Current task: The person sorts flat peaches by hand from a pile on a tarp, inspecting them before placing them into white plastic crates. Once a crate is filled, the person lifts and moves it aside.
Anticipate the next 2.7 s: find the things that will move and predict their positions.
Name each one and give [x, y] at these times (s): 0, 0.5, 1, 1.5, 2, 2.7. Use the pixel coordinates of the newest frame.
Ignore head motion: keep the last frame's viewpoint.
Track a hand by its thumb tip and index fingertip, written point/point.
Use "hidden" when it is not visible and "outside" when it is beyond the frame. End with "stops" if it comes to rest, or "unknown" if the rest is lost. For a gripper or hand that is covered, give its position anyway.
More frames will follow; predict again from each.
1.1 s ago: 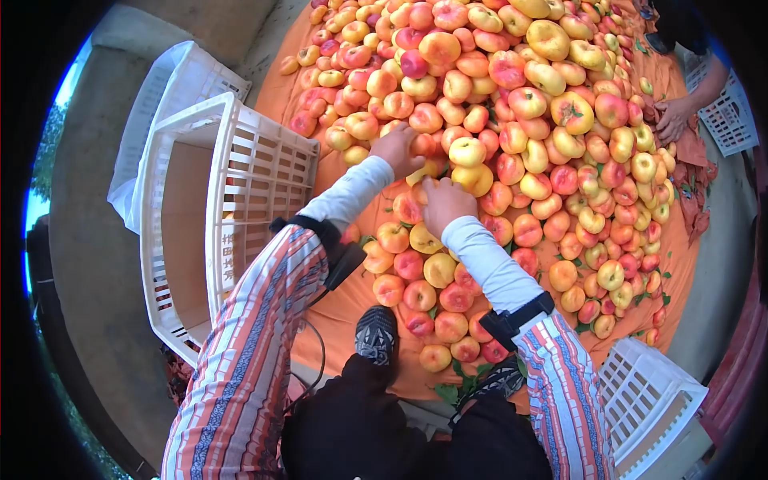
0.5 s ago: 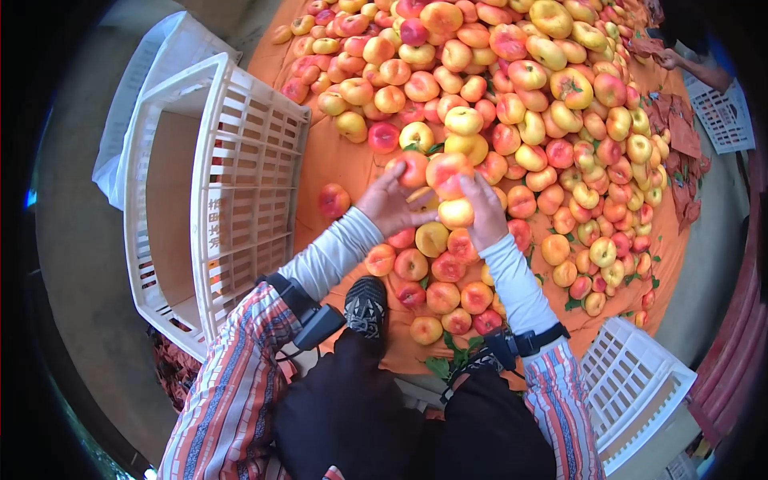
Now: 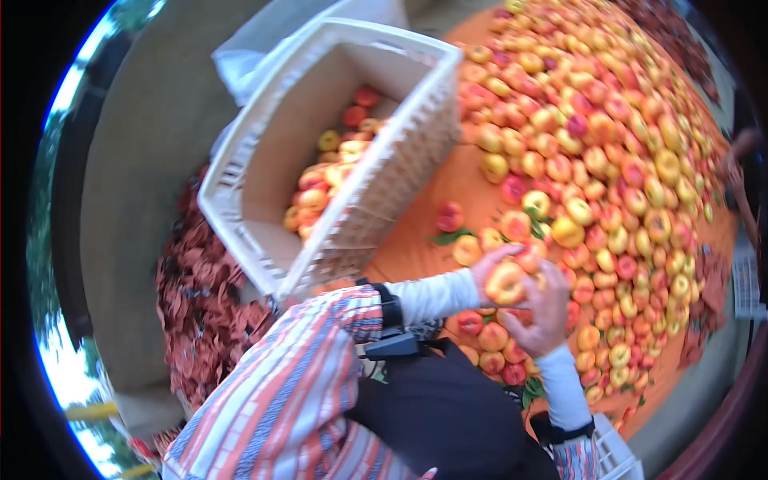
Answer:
white plastic crate with cardboard lining: [332, 162] [332, 162] [332, 162] [334, 162] [342, 190] [342, 176]
handful of flat peaches: [514, 274] [292, 159] [297, 171] hidden hidden hidden
left hand: [520, 244]/[535, 260] [265, 133]/[293, 136] [271, 179]/[276, 174] [257, 208]/[259, 205] [266, 228]/[265, 221] [280, 226]/[276, 223]
right hand: [506, 310]/[527, 276] [586, 403]/[600, 388] [653, 414]/[662, 390] [316, 276]/[304, 259] [281, 276]/[311, 271] [309, 300]/[329, 298]

